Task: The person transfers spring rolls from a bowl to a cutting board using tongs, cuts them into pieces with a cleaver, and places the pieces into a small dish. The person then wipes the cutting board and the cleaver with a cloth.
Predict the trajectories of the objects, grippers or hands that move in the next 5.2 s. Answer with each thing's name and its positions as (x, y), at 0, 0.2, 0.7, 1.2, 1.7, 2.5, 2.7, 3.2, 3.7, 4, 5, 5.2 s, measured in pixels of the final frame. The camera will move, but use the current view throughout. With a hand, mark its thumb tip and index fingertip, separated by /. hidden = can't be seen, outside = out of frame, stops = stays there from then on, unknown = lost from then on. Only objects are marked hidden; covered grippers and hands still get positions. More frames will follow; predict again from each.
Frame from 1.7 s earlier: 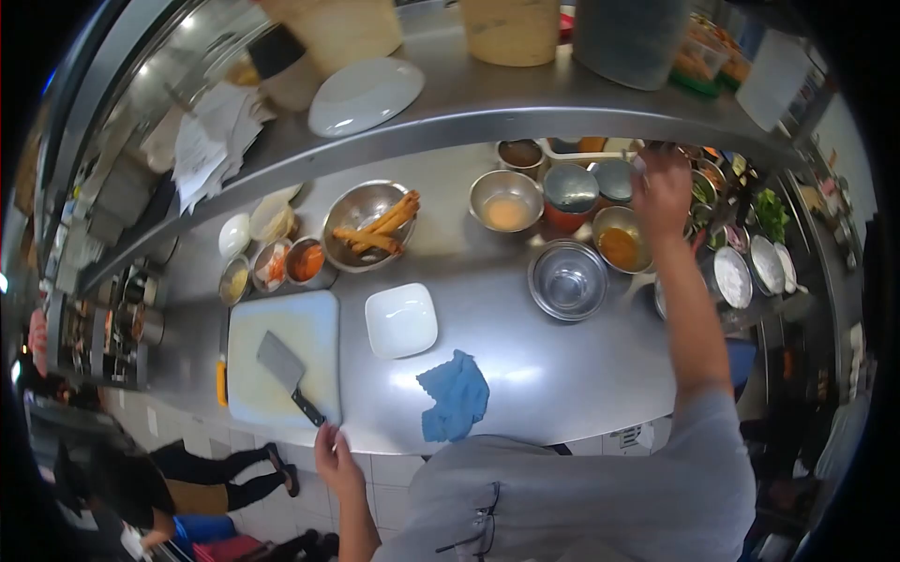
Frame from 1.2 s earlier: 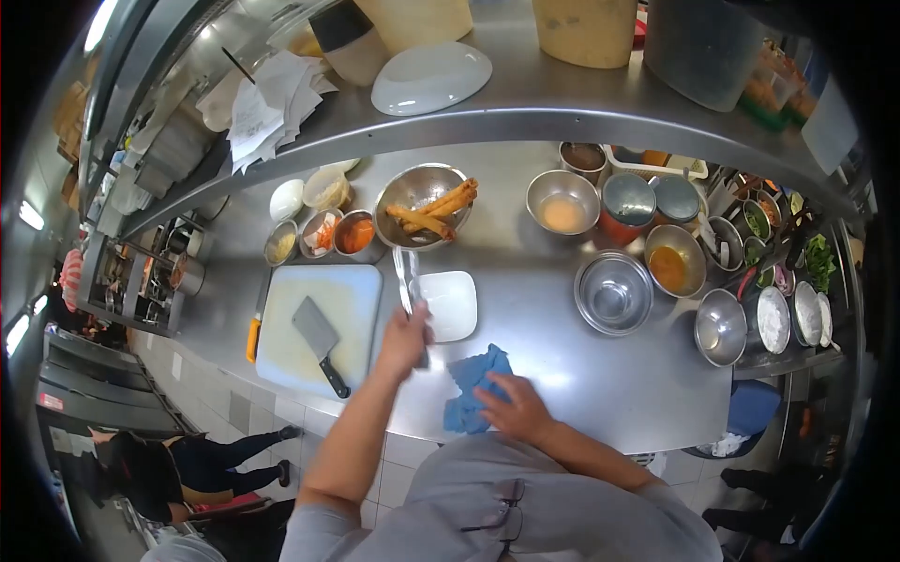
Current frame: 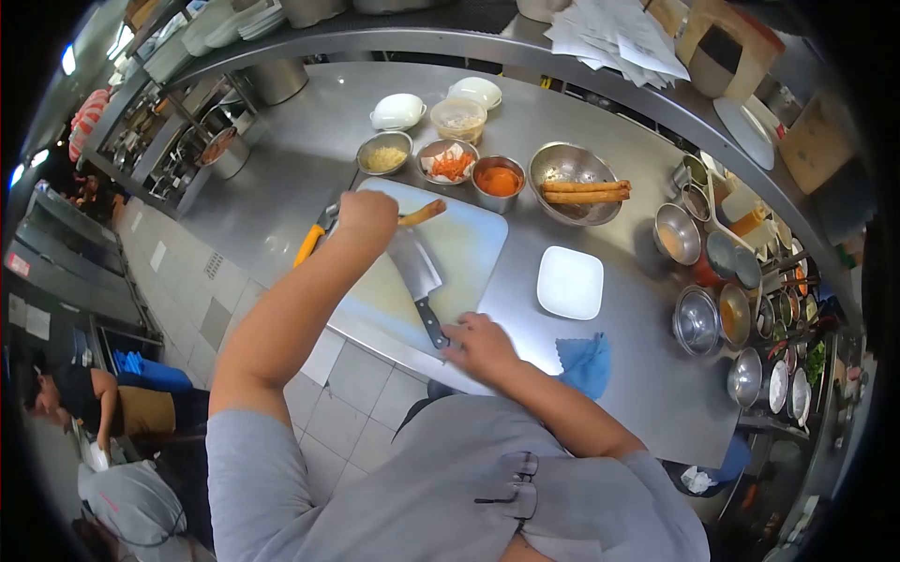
metal tongs: (335, 214) (319, 221) (404, 224) (463, 204) (527, 185) (353, 272) (358, 265) (382, 239) (491, 204) (560, 186) (326, 308) (337, 304)
black-handled cleaver: (419, 278) (414, 269) (524, 350) (581, 380) (605, 372) (487, 312) (484, 314) (488, 319) (512, 328) (517, 325) (480, 317) (472, 316)
fried spring roll: (420, 214) (403, 222) (383, 246) stops
fried spring roll: (585, 198) (585, 198) (585, 198) (608, 198) (562, 190) (382, 265) (388, 263) stops
fried spring roll: (585, 187) (585, 187) (585, 187) (585, 187) (585, 187) (585, 187) (585, 187) (585, 187) (587, 185) (579, 186) (371, 278) (371, 278)
left hand: (381, 219)/(379, 219) (361, 227)/(361, 225) (385, 224)/(389, 217) (574, 186)/(572, 185) (502, 186)/(495, 182) (338, 284)/(334, 270) (337, 275)/(338, 270) (376, 257)/(368, 240) (562, 187)/(560, 178) (548, 186)/(549, 176) (320, 320)/(314, 296) (328, 318)/(326, 297)
right hand: (453, 347)/(451, 323) (424, 330)/(422, 296) (526, 405)/(539, 394) (571, 434)/(585, 425) (592, 424)/(605, 416) (497, 367)/(509, 356) (492, 370)/(505, 360) (496, 376)/(510, 363) (527, 382)/(536, 368) (536, 380)/(542, 363) (488, 373)/(504, 358) (475, 373)/(491, 363)

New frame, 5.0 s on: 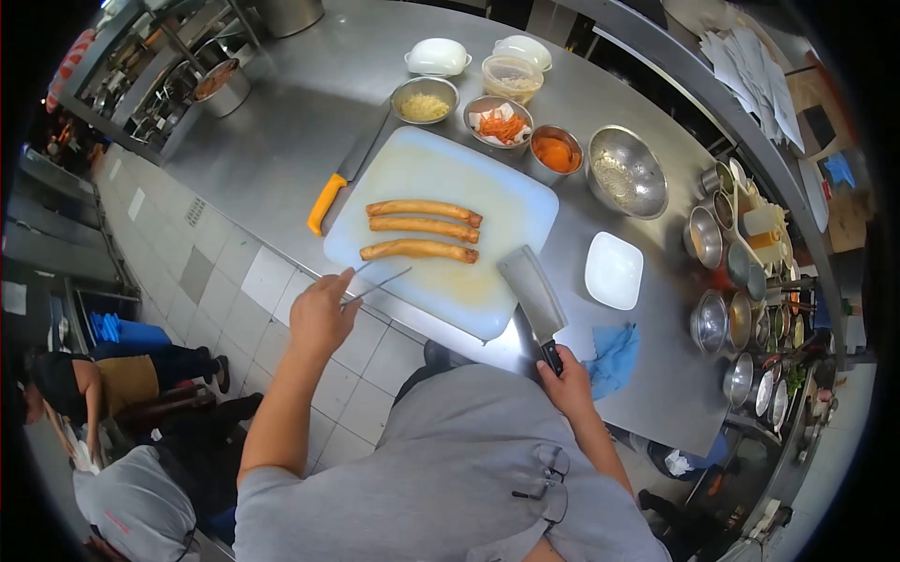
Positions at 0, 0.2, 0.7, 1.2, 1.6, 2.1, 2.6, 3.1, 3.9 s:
metal tongs: (366, 284) (376, 277) (383, 248) (343, 238) (364, 239) (419, 240) (744, 331) hidden hidden
black-handled cleaver: (534, 301) (527, 299) (522, 299) (528, 290) (504, 258) (560, 311) (690, 420) (701, 476) (701, 377)
left hand: (357, 298)/(350, 268) (364, 294)/(363, 269) (363, 265)/(368, 242) (348, 262)/(336, 243) (367, 260)/(354, 252) (425, 279)/(408, 246) (738, 328)/(733, 335) (825, 328)/(820, 329) (550, 394)/(540, 389)
right hand: (539, 361)/(552, 345) (526, 360)/(540, 350) (515, 362)/(533, 348) (521, 337)/(514, 336) (502, 307)/(499, 318) (560, 379)/(569, 364) (659, 460)/(667, 455) (674, 494)/(678, 496) (679, 423)/(687, 416)

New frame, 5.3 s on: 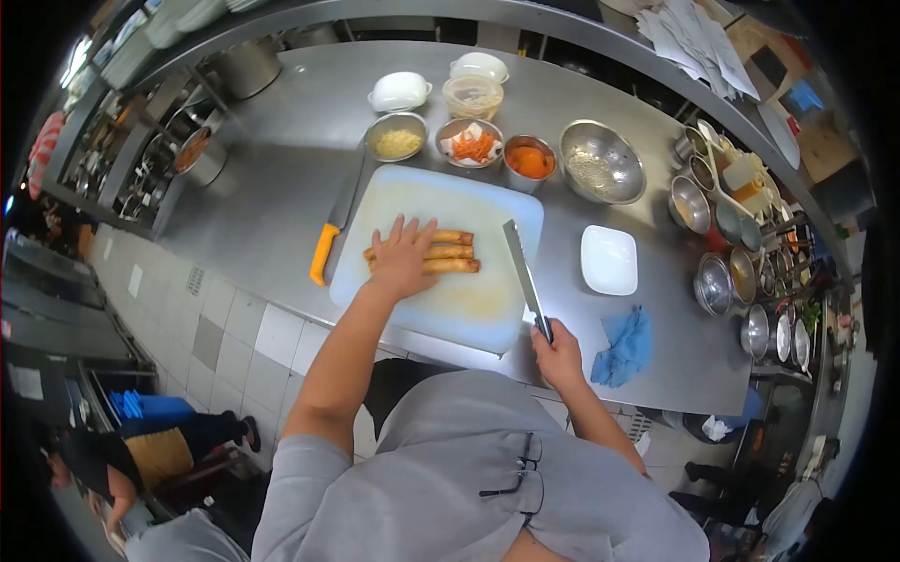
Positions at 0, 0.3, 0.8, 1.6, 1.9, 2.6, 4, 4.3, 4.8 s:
black-handled cleaver: (526, 275) (525, 276) (487, 257) (422, 237) (417, 217) (415, 223) (449, 231) (426, 236) (389, 217)
fried spring roll: (442, 236) (446, 225) (418, 228) (408, 227) (408, 227) (441, 224) (417, 233) stops
fried spring roll: (443, 251) (446, 240) (418, 242) (410, 241) (410, 241) (441, 236) (416, 245) stops
fried spring roll: (446, 266) (448, 254) (424, 255) (416, 254) (416, 254) (446, 249) (420, 258) stops
left hand: (432, 274)/(432, 220) (436, 261)/(427, 203) (357, 228)/(360, 220) (344, 258)/(331, 241) (346, 260)/(335, 241) (417, 255)/(416, 224) (356, 244)/(338, 219) (390, 268)/(366, 221) (379, 270)/(361, 233)
right hand: (533, 326)/(537, 329) (529, 327)/(535, 329) (495, 305)/(504, 313) (434, 303)/(439, 262) (425, 293)/(433, 252) (429, 289)/(436, 248) (454, 296)/(466, 256) (440, 302)/(445, 260) (403, 298)/(404, 255)

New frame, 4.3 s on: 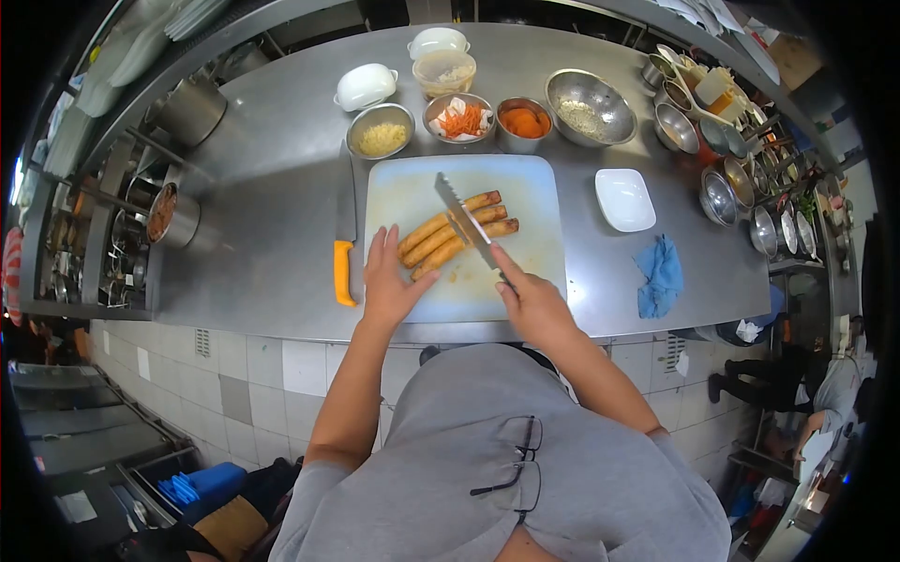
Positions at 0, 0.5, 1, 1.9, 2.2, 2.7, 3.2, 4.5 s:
black-handled cleaver: (465, 222) (425, 213) (419, 235) (410, 218) (515, 236) (703, 304) (734, 296) (543, 214)
blue cloth: (658, 277) (658, 277) (658, 277) (658, 277) (658, 277) (658, 277) (643, 273) (599, 284)
left hand: (429, 266)/(389, 225) (418, 272)/(386, 238) (429, 266)/(416, 232) (415, 258)/(402, 226) (300, 287)/(298, 283) (563, 302)/(578, 253) (649, 292)/(657, 265) (516, 233)/(491, 184)
right hand: (500, 285)/(494, 241) (464, 292)/(456, 248) (461, 297)/(448, 251) (449, 268)/(439, 225) (532, 302)/(546, 262) (684, 350)/(709, 332) (720, 336)/(732, 322) (565, 260)/(570, 237)

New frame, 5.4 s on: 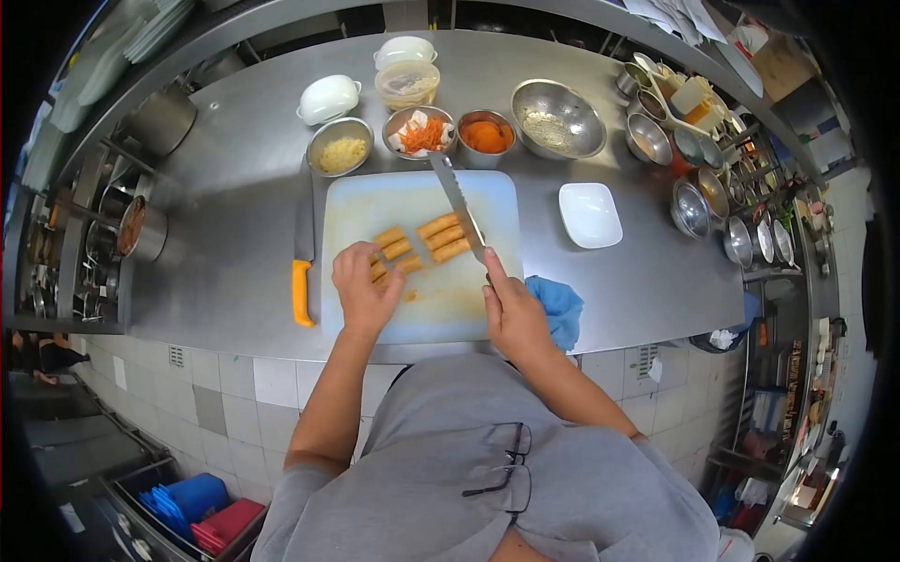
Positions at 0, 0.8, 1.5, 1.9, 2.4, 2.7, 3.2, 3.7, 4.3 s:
black-handled cleaver: (458, 207) (431, 209) (438, 214) (546, 199) (620, 241) (605, 236) (559, 257) (525, 240) (507, 264)
blue cloth: (557, 308) (557, 308) (557, 308) (557, 308) (572, 306) (598, 327) (582, 312) stops
bunch of spring roll pieces: (444, 237) (447, 230) (453, 231) (459, 234) (459, 234) (459, 234) (470, 233) (461, 241) (469, 242)
bunch of spring roll pieces: (391, 256) (375, 264) stops
left hand: (398, 266)/(381, 243) (443, 252)/(429, 221) (446, 260)/(434, 224) (490, 288)/(488, 267) (567, 314)/(580, 305) (575, 320)/(581, 286) (501, 249)/(468, 207) (482, 267)/(458, 211) (490, 250)/(472, 212)
right hand: (482, 290)/(485, 246) (469, 277)/(460, 235) (470, 268)/(464, 225) (562, 273)/(575, 229) (627, 293)/(638, 262) (620, 287)/(627, 255) (576, 306)/(581, 274) (549, 291)/(551, 255) (522, 310)/(525, 280)

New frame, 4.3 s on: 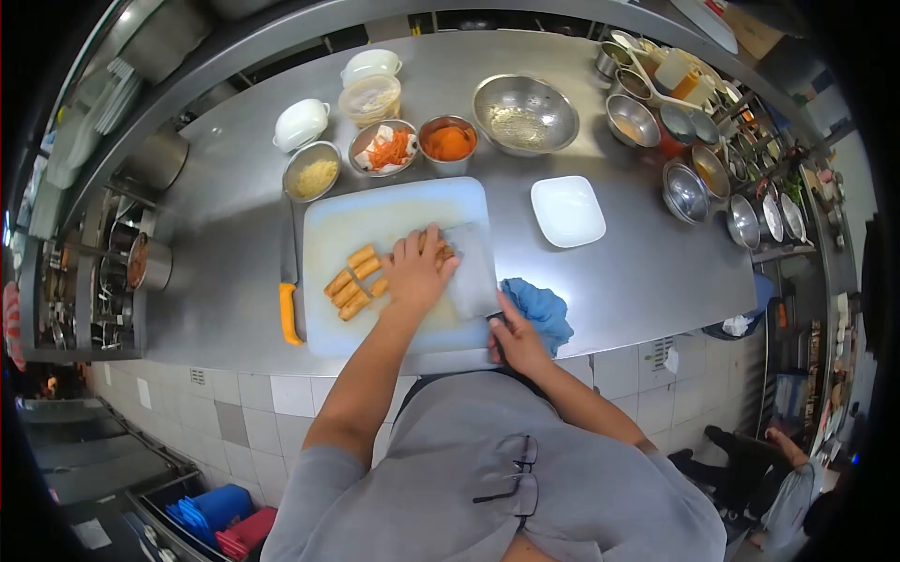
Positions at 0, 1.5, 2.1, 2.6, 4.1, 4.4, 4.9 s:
black-handled cleaver: (474, 273) (643, 222) (634, 311) (512, 306) (656, 312) (645, 289) (578, 294)
blue cloth: (540, 312) (556, 307) (550, 322) (543, 315) (537, 296) (501, 293) (431, 287)
bunch of spring roll pieces: (439, 253) (568, 209) stops
left hand: (455, 260)/(433, 224) (562, 314)/(557, 281) (544, 328)/(538, 297) (381, 301)/(352, 263) (563, 324)/(566, 284) (526, 252)/(525, 220) (429, 289)/(420, 261)
right hand: (491, 320)/(496, 288) (648, 279)/(654, 255) (625, 363)/(640, 340) (529, 366)/(539, 336) (643, 365)/(658, 343) (641, 347)/(654, 323) (597, 347)/(602, 320)

